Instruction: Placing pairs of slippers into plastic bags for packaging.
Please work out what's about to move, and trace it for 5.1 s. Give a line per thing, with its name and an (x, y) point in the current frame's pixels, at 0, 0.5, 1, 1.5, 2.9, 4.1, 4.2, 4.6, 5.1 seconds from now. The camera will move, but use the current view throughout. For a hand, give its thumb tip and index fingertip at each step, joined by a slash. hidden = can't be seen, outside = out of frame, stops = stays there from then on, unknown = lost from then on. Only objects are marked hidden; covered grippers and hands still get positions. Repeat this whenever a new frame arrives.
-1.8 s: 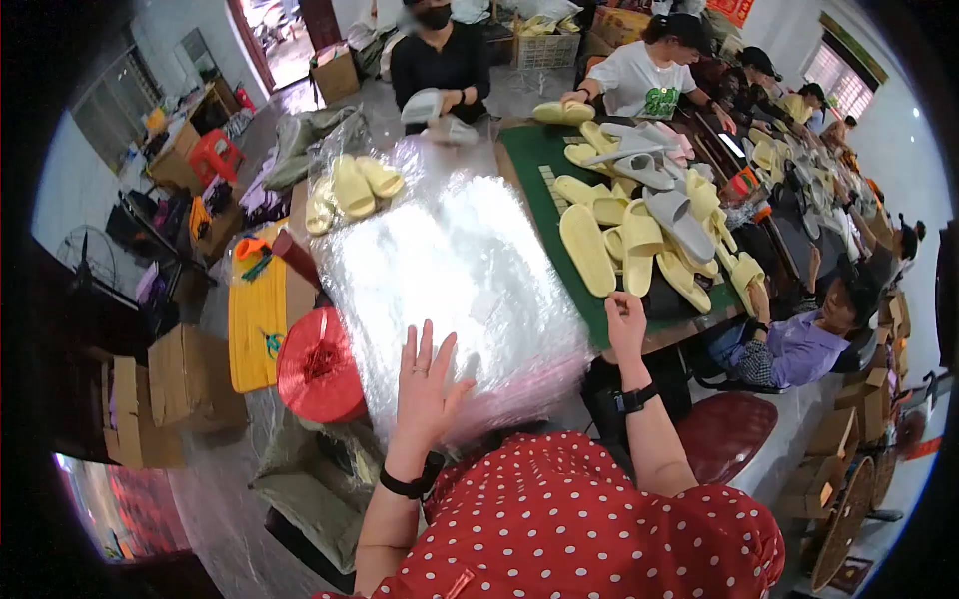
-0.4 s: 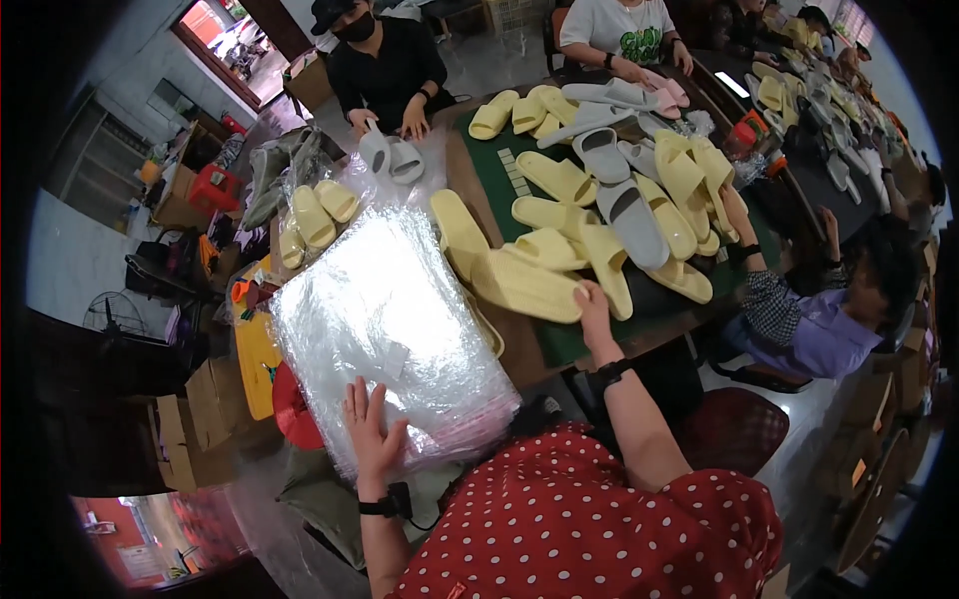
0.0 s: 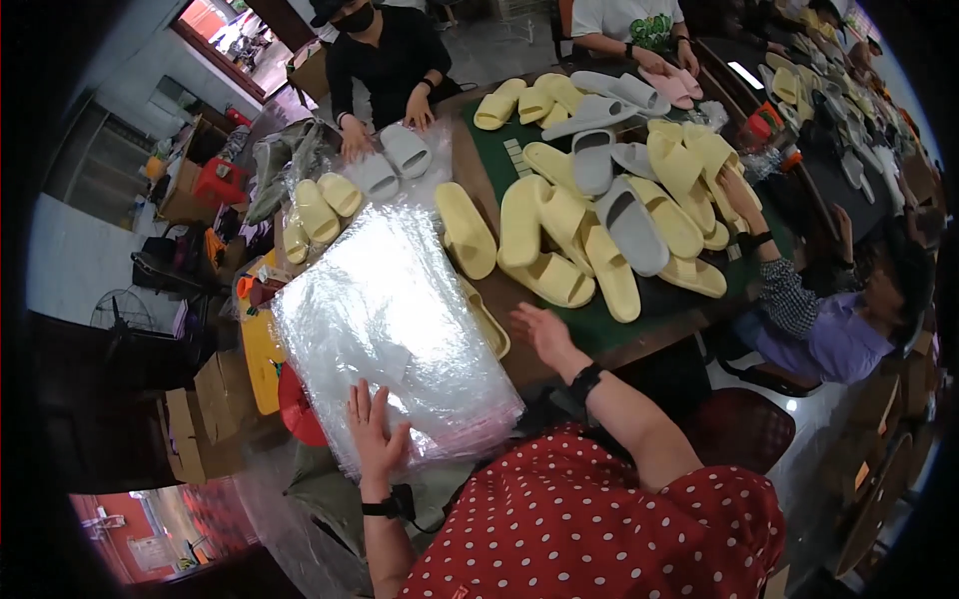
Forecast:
yellow slipper: (485, 319) (493, 302) (530, 256) (322, 404) (401, 336) (538, 424) (536, 428) (537, 439) (462, 467)
yellow slipper: (465, 229) (465, 229) (562, 252) (329, 340) (440, 299) (568, 380) (566, 384) (574, 398) (495, 420)
left hand: (405, 423)/(384, 390) (417, 425)/(393, 392) (419, 419)/(394, 387) (427, 411)/(405, 378) (429, 406)/(401, 374) (441, 441)/(427, 402) (437, 439)/(429, 405) (391, 411)/(408, 394) (395, 415)/(407, 398)
right hand: (532, 308)/(519, 303) (486, 279)/(487, 276) (567, 226)/(552, 210) (358, 360)/(341, 338) (418, 311)/(431, 305) (564, 411)/(573, 388) (563, 414)/(572, 391) (562, 433)/(578, 405) (508, 458)/(498, 439)

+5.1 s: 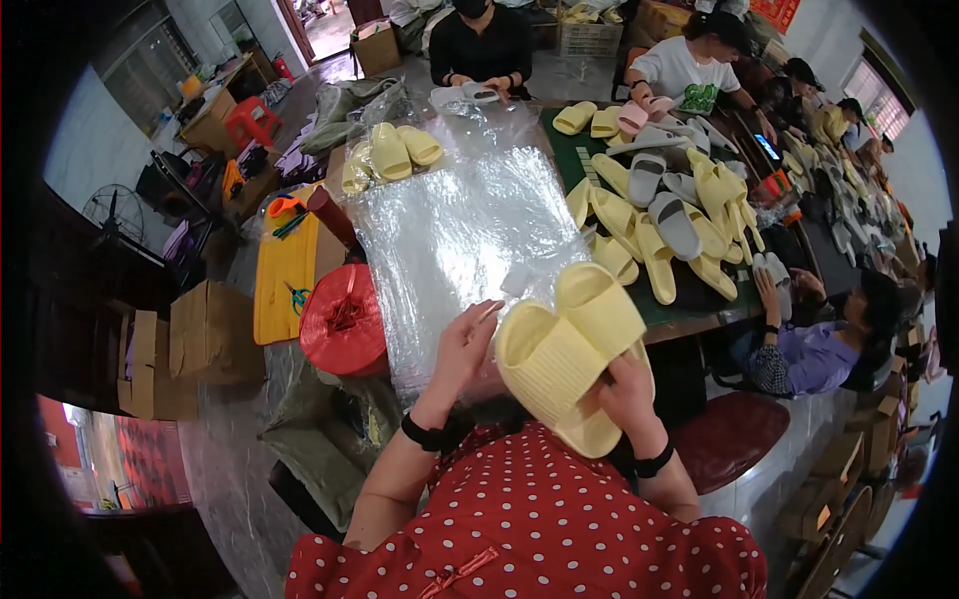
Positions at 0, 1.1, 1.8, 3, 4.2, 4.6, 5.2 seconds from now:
yellow slipper: (554, 377) (472, 252) (459, 263) (464, 252) (460, 261) stops
yellow slipper: (605, 322) (528, 234) (513, 246) (522, 231) (515, 239) stops
clear plastic bag: (472, 270) (487, 272) (487, 271) (480, 240) (482, 264) (470, 263) (479, 255)
left hand: (488, 321)/(498, 311) (502, 377)/(540, 351) (447, 351)/(428, 374) (423, 330)/(427, 316) unknown
right hand: (597, 373)/(594, 350) (496, 250)/(501, 233) (586, 276)/(588, 277) (587, 273)/(583, 271) (513, 328)/(506, 294) (509, 329)/(501, 296) (525, 322)/(521, 299)

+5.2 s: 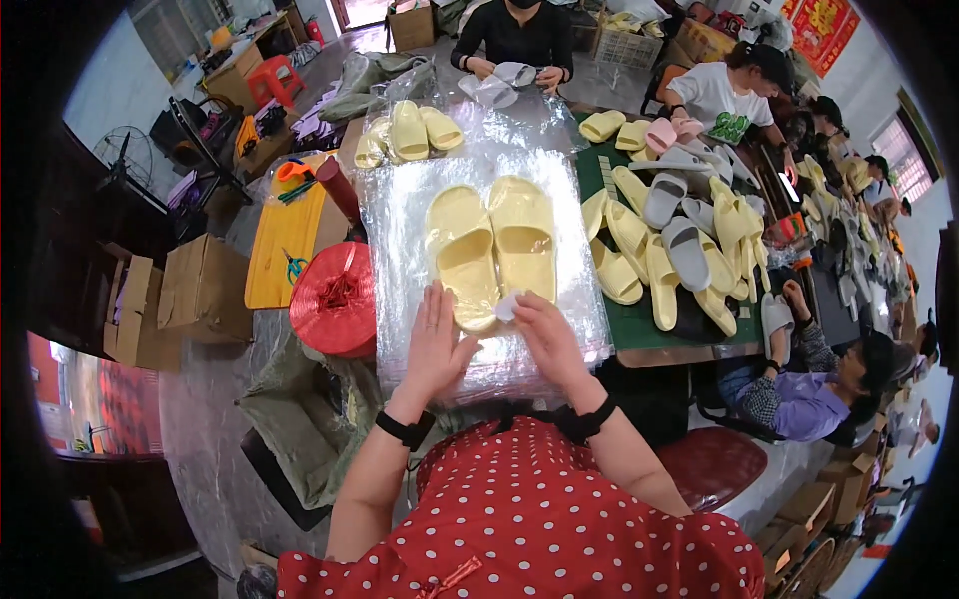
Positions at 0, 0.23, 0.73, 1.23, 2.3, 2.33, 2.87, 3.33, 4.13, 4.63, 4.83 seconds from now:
yellow slipper: (593, 214) (593, 214) (593, 214) (593, 214) (593, 214) (593, 214) (593, 214) (593, 214) (638, 160) (641, 149) (591, 163)
yellow slipper: (462, 256) (462, 256) (462, 254) (444, 269) (300, 425) (300, 427) (335, 403) stops
yellow slipper: (523, 243) (523, 243) (527, 244) (518, 247) (319, 405) (315, 406) hidden hidden hidden (344, 387) (344, 387)
yellow slipper: (628, 235) (628, 235) (628, 235) (628, 235) (628, 235) (628, 235) (628, 235) (628, 235) (663, 184) (578, 198) (516, 262)
clear plastic bag: (482, 258) (475, 263) (479, 251) (476, 257) (323, 412) (321, 414) (339, 397) stops
left hand: (473, 339)/(449, 291) (448, 320)/(407, 290) (460, 312)/(434, 288) (461, 313)/(459, 298) (295, 430)/(302, 428) (288, 435)/(290, 436) (421, 360)/(411, 318) (483, 361)/(468, 312) (485, 360)/(468, 315) (495, 354)/(477, 311) (498, 352)/(480, 306)
right hand: (519, 331)/(519, 306) (566, 321)/(565, 320) (539, 306)/(550, 314) (541, 322)/(557, 291) (529, 323)/(530, 312) (521, 323)/(522, 312) (538, 338)/(541, 330) (623, 303)/(625, 301) (651, 204)/(646, 195) (751, 247)/(710, 205) (728, 250)/(667, 209)

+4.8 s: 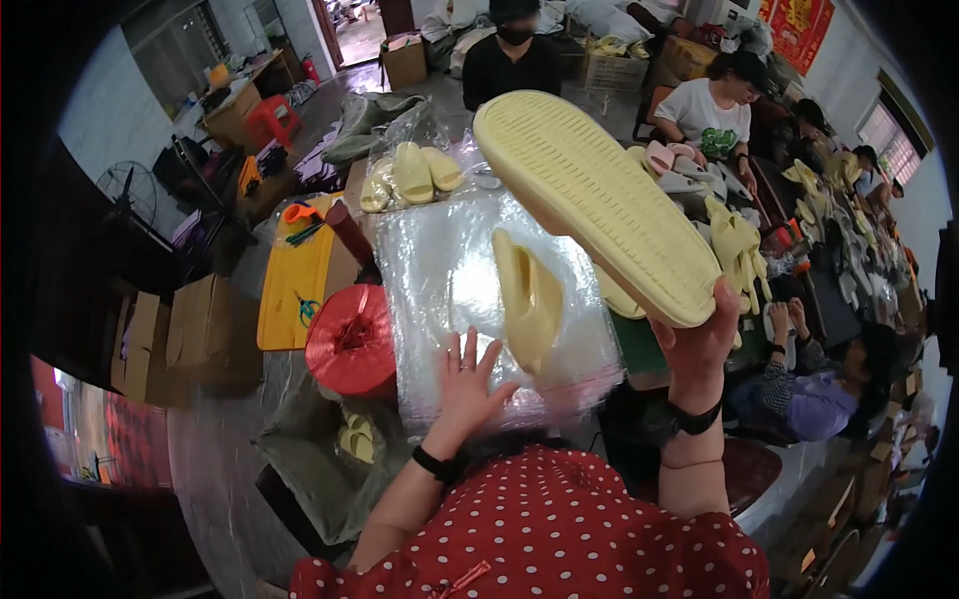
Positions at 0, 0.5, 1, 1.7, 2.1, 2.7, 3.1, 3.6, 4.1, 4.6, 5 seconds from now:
yellow slipper: (596, 207) (531, 286) (531, 289) (558, 278) (694, 335) (590, 384) (553, 306) (529, 299) stops
yellow slipper: (527, 299) (459, 332) (460, 332) (513, 310) (655, 361) (548, 439) (492, 330) (475, 313) stops
left hand: (514, 386)/(495, 344) (522, 387)/(509, 352) (518, 384)/(502, 348) (513, 385)/(498, 345) (503, 358)/(500, 338) (527, 360)/(540, 336) (538, 388)/(557, 362) (469, 429)/(456, 384) (460, 408)/(457, 417) (412, 419)/(403, 382) (449, 436)/(464, 417)
right hand: (725, 277)/(668, 244) (574, 331)/(535, 335) (524, 347)/(544, 316) (537, 293)/(544, 287) (673, 359)/(679, 346) (568, 418)/(578, 406) (522, 325)/(526, 320) (530, 414)/(534, 389) (603, 354)/(608, 344) (624, 371)/(614, 346) (608, 388)/(600, 382)

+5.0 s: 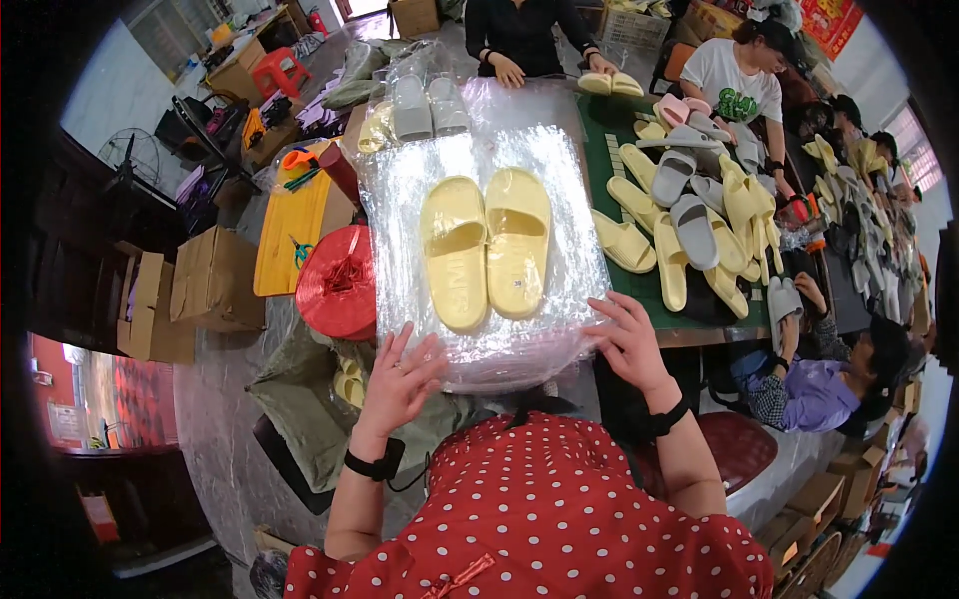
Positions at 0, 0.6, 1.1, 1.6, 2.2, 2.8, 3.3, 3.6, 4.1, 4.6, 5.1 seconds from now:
yellow slipper: (517, 243) (517, 243) (517, 243) (522, 235) (529, 232) (556, 225) (405, 263) (303, 383) (337, 373) hidden hidden
yellow slipper: (454, 252) (454, 252) (454, 252) (459, 241) (469, 238) (469, 250) (346, 313) (287, 415) (321, 382) hidden hidden
yellow slipper: (623, 243) (623, 243) (623, 243) (623, 243) (623, 243) (623, 243) (623, 243) (623, 243) (623, 243) (623, 243) (603, 241)
clear plastic bag: (485, 255) (484, 237) (489, 231) (485, 231) (493, 232) (508, 234) (386, 282) (299, 396) (341, 381) stops
left hand: (428, 381)/(444, 361) (420, 280)/(420, 298) (460, 289)/(448, 255) (484, 297)/(433, 255) (477, 280)/(449, 253) (472, 316)/(481, 279) (376, 361)/(376, 331) (296, 418)/(298, 410) (298, 366)/(289, 367) (479, 317)/(478, 278) (476, 325)/(463, 286)
right hand: (599, 341)/(590, 333) (590, 275)/(603, 256) (488, 315)/(489, 274) (521, 292)/(551, 250) (526, 290)/(551, 247) (549, 295)/(562, 253) (487, 315)/(491, 272) (530, 284)/(536, 266) (559, 297)/(561, 284) (613, 301)/(615, 294) (621, 252)/(622, 252)

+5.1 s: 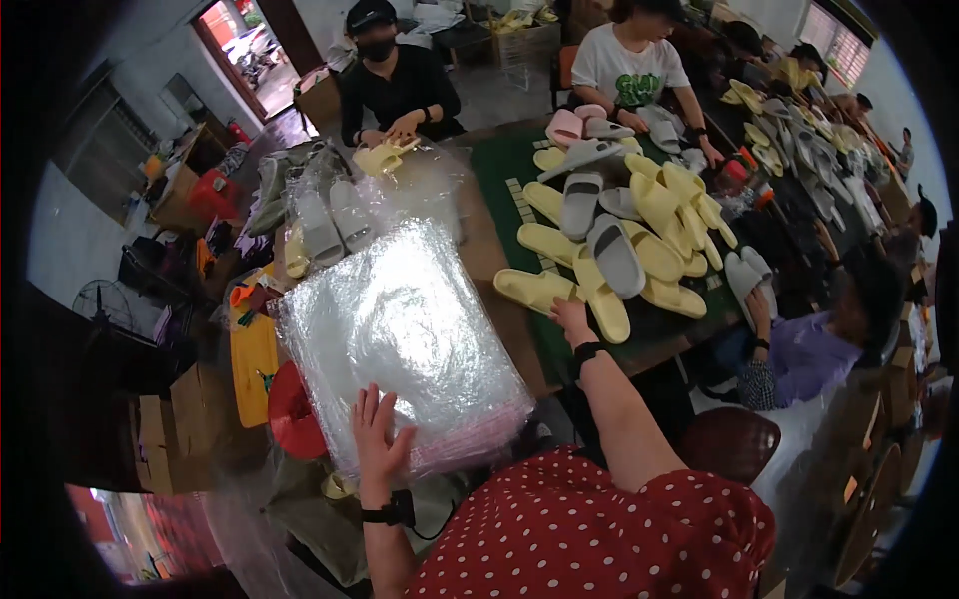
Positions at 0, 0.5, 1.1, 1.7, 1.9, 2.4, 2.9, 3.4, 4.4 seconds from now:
yellow slipper: (536, 291) (528, 216) (376, 338) (404, 373) (430, 359) (440, 323) (441, 324) (533, 304) (507, 424)
yellow slipper: (550, 244) (546, 197) (366, 312) (349, 399) (361, 388) (378, 335) (386, 321) (478, 319) (476, 472)
clear plastic bag: (402, 344) (402, 344) (402, 344) (402, 344) (402, 344) (402, 344) (402, 344) (402, 344) (385, 360)
left hand: (412, 427)/(391, 396) (414, 425)/(395, 393) (420, 424)/(406, 394) (419, 425)/(409, 404) (420, 419)/(411, 395) (418, 415)/(396, 384) (417, 415)/(397, 384) (426, 412)/(403, 380) (407, 403)/(408, 382)
right hand: (555, 297)/(559, 294) (562, 229)/(559, 233) (398, 294)/(390, 271) (381, 373)/(397, 353) (373, 415)/(401, 391) (385, 340)/(411, 319) (394, 325)/(418, 323) (495, 317)/(511, 322) (501, 470)/(507, 451)

